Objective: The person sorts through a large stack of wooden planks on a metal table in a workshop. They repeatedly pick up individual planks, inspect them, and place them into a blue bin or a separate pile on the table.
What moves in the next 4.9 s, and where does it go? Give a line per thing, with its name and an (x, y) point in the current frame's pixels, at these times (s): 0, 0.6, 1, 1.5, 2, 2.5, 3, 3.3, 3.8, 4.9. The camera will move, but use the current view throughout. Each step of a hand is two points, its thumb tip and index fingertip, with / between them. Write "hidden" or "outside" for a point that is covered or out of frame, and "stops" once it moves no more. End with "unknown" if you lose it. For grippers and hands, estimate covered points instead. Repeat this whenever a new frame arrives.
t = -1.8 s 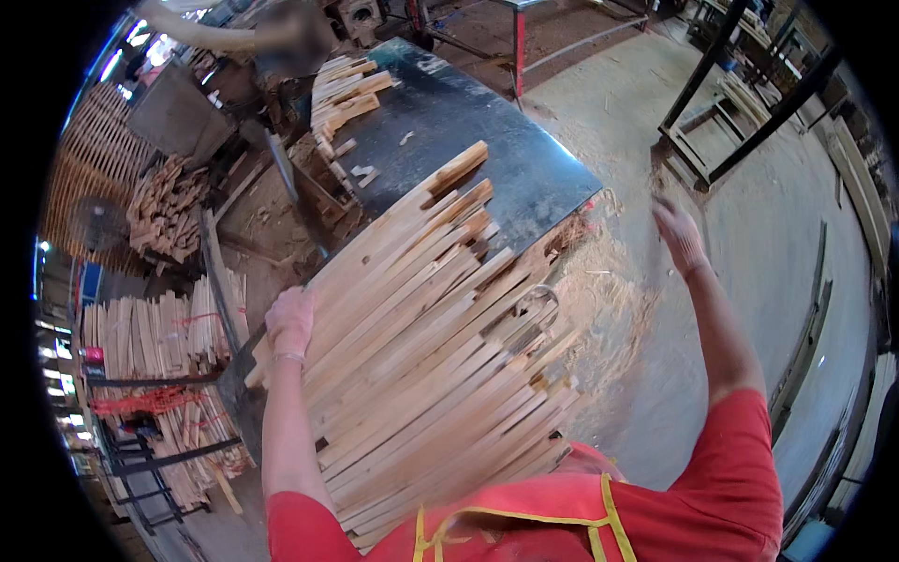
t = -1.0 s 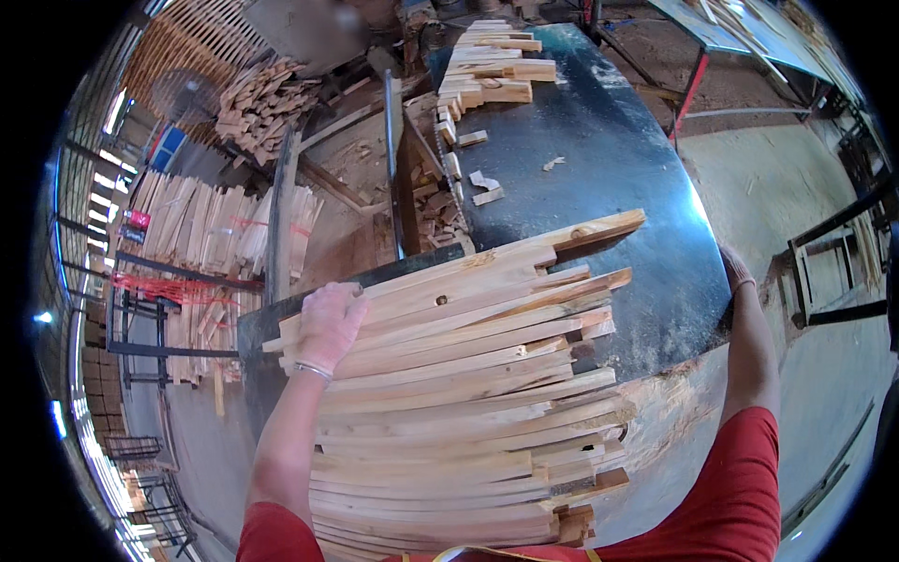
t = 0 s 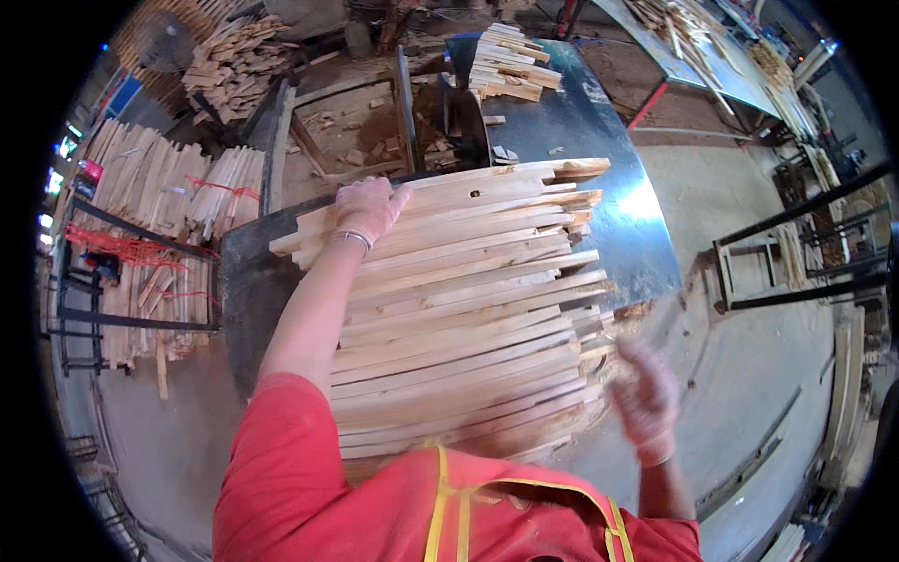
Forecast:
large stack of wooden planks: (449, 302) (447, 326) (447, 316) (449, 310) (449, 310) (454, 316) (466, 333) (468, 354) (389, 456) (389, 456)
black sliding saw table: (256, 288) (250, 277) (242, 277) (248, 270) (245, 286) (261, 310) (258, 309) (244, 327) (251, 338) (251, 338)
short wooden offcut with bark edge: (573, 169) (569, 191) (580, 190) (572, 184) (542, 125) (522, 137) (647, 154) (708, 239) (647, 376) (543, 443)
left hand: (409, 189)/(383, 195) (420, 178)/(394, 180) (393, 183)/(377, 163) (398, 185)/(380, 174) (390, 201)/(370, 198) (395, 231)/(379, 217) (396, 238)/(378, 224) (395, 242)/(376, 230) (479, 374)/(487, 310) (434, 451)/(446, 446)
right hand: (608, 383)/(621, 347) (429, 444)/(424, 423) (421, 440)/(416, 418) (427, 438)/(420, 416) (587, 246)/(589, 224) (561, 136)/(553, 122) (655, 174)/(623, 164) (710, 279)/(666, 246) (613, 385)/(616, 351) (466, 473)/(474, 391)

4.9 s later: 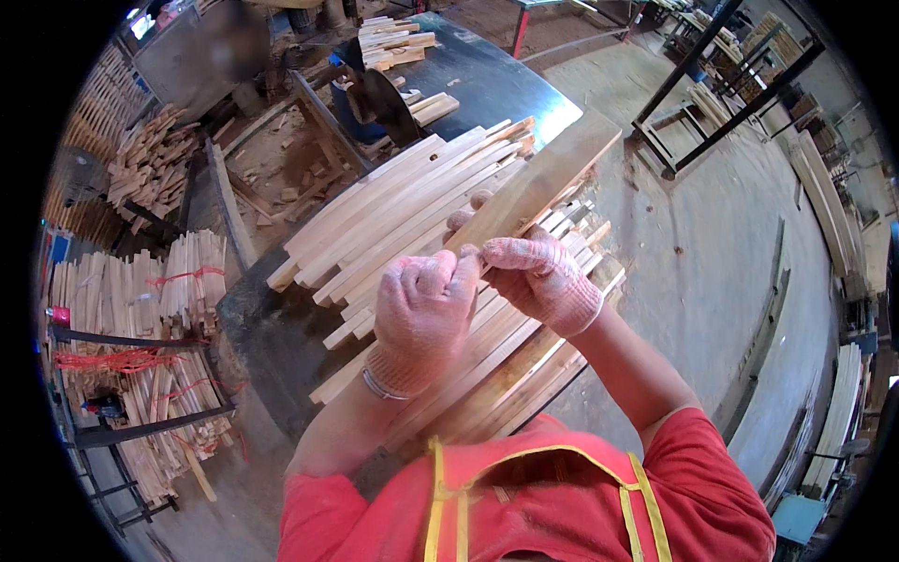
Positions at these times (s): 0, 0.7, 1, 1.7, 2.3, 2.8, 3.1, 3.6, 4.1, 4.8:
large stack of wooden planks: (428, 253) (428, 253) (428, 253) (428, 253) (428, 253) (507, 235) (473, 253) (485, 248) (488, 251) (480, 254)
black sliding saw table: (267, 337) (267, 337) (267, 337) (267, 337) (267, 337) (256, 298) (242, 313) (248, 302) stops
short wooden offcut with bark edge: (534, 190) (451, 219) (425, 236) (606, 149) hidden hidden hidden hidden hidden hidden
left hand: (466, 286)/(471, 255) (455, 316)/(452, 292) (416, 283)/(435, 278) (519, 262)/(503, 237) (384, 253)/(359, 230) (333, 204)/(317, 202) (343, 195)/(327, 196) (344, 198)/(324, 192) (342, 190)/(320, 183) (348, 185)/(326, 176)
right hand: (494, 246)/(470, 205) (463, 301)/(456, 267) (490, 327)/(476, 296) (598, 195)/(593, 198) (606, 166)/(597, 152) (555, 391)/(544, 362) (517, 384)/(512, 352) (521, 376)/(514, 361) (516, 372)/(509, 358) (510, 370)/(501, 359)

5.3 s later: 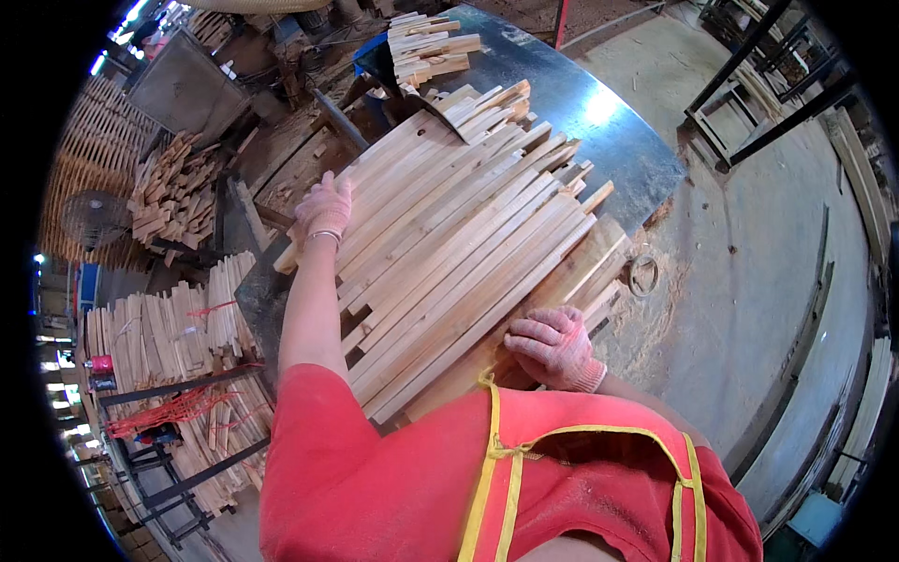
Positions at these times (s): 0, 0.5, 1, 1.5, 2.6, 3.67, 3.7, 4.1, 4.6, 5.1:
large stack of wooden planks: (457, 239) (492, 269) (503, 293) (463, 263) (420, 308) (444, 328) (444, 333) (451, 347) (467, 361) (459, 343)
black sliding saw table: (261, 302) (300, 328) (290, 338) (269, 323) (245, 359) (257, 358) (257, 361) (271, 385) (271, 397) (275, 382)
left hand: (344, 180)/(326, 175) (498, 374)/(493, 312) (455, 367)/(457, 322) (398, 309)/(372, 268) (324, 238)/(300, 228) (332, 235)/(305, 218) (340, 243)/(314, 224) (419, 333)/(383, 315) (448, 321)/(411, 314) (426, 324)/(394, 320)
right hand: (523, 357)/(508, 341) (539, 359)/(538, 338) (568, 395)/(566, 379) (483, 388)/(460, 360) (481, 428)/(454, 405) (477, 417)/(452, 399) (477, 418)/(452, 399) (472, 417)/(456, 397) (494, 418)/(487, 402) (473, 399)/(469, 368)

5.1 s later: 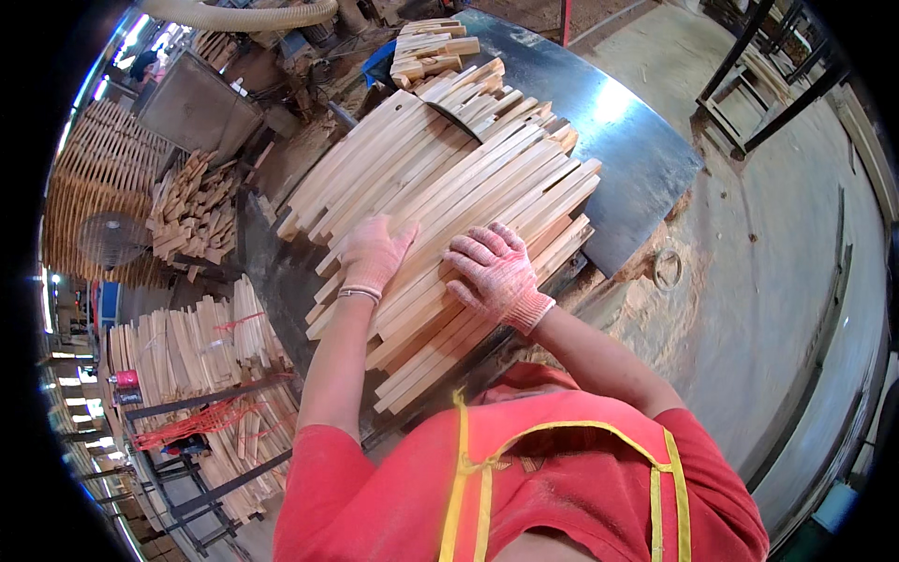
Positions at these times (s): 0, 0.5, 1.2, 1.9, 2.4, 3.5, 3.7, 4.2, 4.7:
black sliding saw table: (277, 281) (278, 287) (284, 279) (290, 282) (294, 279) (302, 278) (302, 280) (304, 276) (306, 287)
left hand: (416, 225)/(389, 229) (412, 216)/(387, 223) (412, 217)/(390, 228) (410, 209)/(389, 222) (411, 207)/(389, 219) (412, 201)/(390, 213) (412, 201)/(391, 212) (413, 198)/(392, 211) (434, 199)/(413, 209)

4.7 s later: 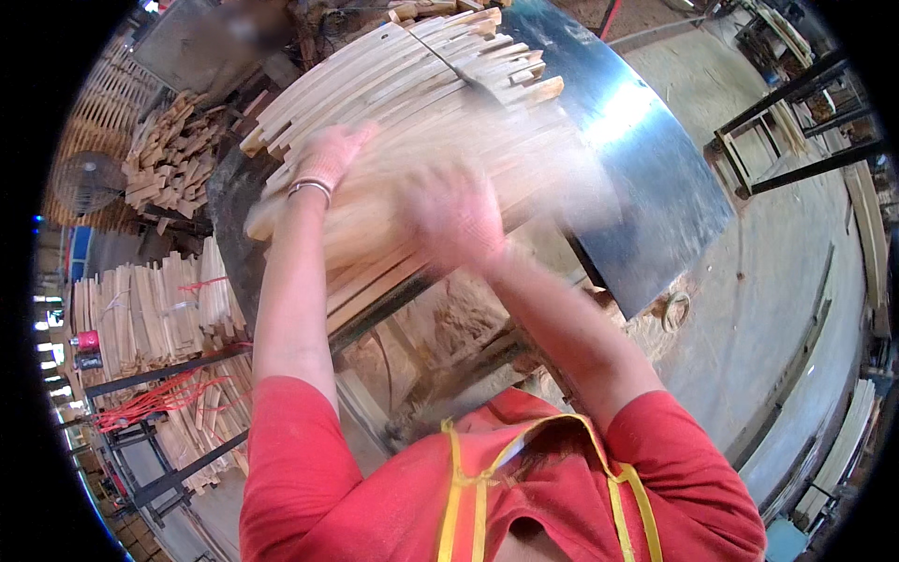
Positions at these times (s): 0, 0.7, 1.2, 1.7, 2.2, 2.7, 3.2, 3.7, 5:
large stack of wooden planks: (393, 148) (411, 219) (411, 219) (411, 219) (432, 221) (465, 277) (477, 314) stops
black sliding saw table: (232, 208) (293, 408) (293, 408) (293, 408) (243, 253) (264, 276) (282, 333) stops
long tan wooden plank: hidden (487, 379) (471, 409) (314, 260) (374, 373) stops
bunch of long pale planks: hidden (527, 309) (527, 309) (527, 309) (527, 309) (527, 309) (527, 309) (601, 352) (585, 317)
small bunch of brown planks: hidden hidden hidden hidden hidden (609, 426) (563, 440) (543, 443) (548, 440)
left hand: (390, 127)/(368, 141) (484, 412)/(447, 362) (453, 417)/(442, 365) (341, 225)/(336, 185) (356, 104)/(340, 100) (367, 144)/(347, 147) (565, 437)/(592, 383) (567, 390)/(590, 336) (550, 370)/(561, 282)
right hand: (407, 235)/(405, 186) (492, 423)/(469, 400) (566, 451)/(553, 438) (620, 448)/(613, 438) (675, 478)/(674, 473) (607, 447)/(598, 433) (611, 430)/(595, 428) (613, 430)/(595, 420) (598, 421)/(591, 412)

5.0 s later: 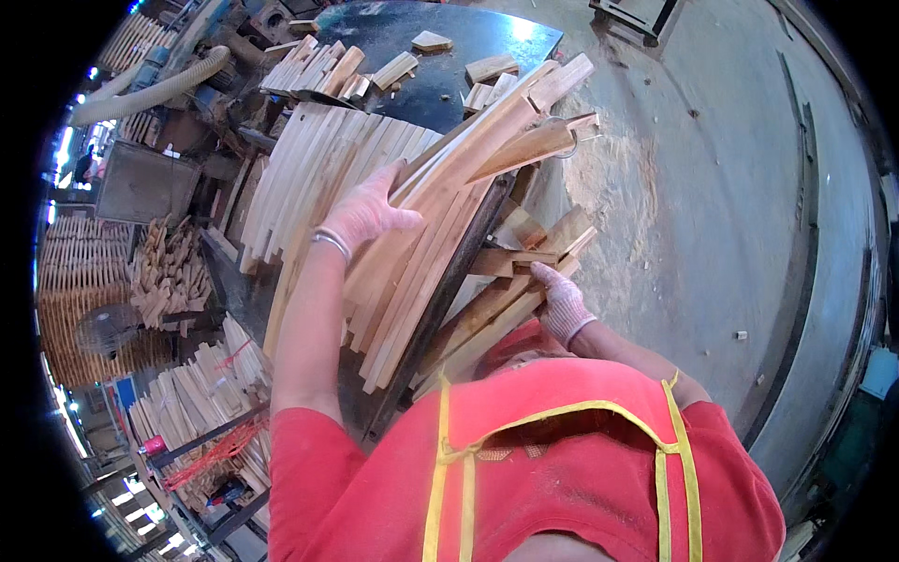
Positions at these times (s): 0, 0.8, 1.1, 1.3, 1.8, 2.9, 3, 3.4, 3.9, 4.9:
bunch of long pale planks: (442, 176) (369, 193) (333, 227) stops
small bunch of brown planks: (503, 306) (501, 315) (499, 313) (511, 310) (509, 320) (573, 296) (565, 291) (384, 250) (361, 274) (361, 274)
narrow wooden plank: hidden hidden hidden hidden hidden (497, 265) (497, 265) (497, 265) (497, 265) (597, 253)
left hand: (416, 220)/(399, 161) (364, 270)/(329, 209) (401, 278)/(386, 231) (508, 272)/(515, 244) (509, 270)/(520, 250) (583, 349)/(535, 289) (581, 342)/(520, 285) (412, 292)/(334, 239) (477, 294)/(471, 292) (530, 391)/(520, 387)
right hand: (534, 264)/(529, 263) (536, 264)/(532, 260) (535, 263)/(532, 260) (534, 265)/(530, 263) (550, 276)/(536, 269) (603, 257)/(576, 256) (592, 248)/(562, 248) (593, 255)/(575, 232) (564, 217)/(560, 223) (644, 258)/(625, 256)

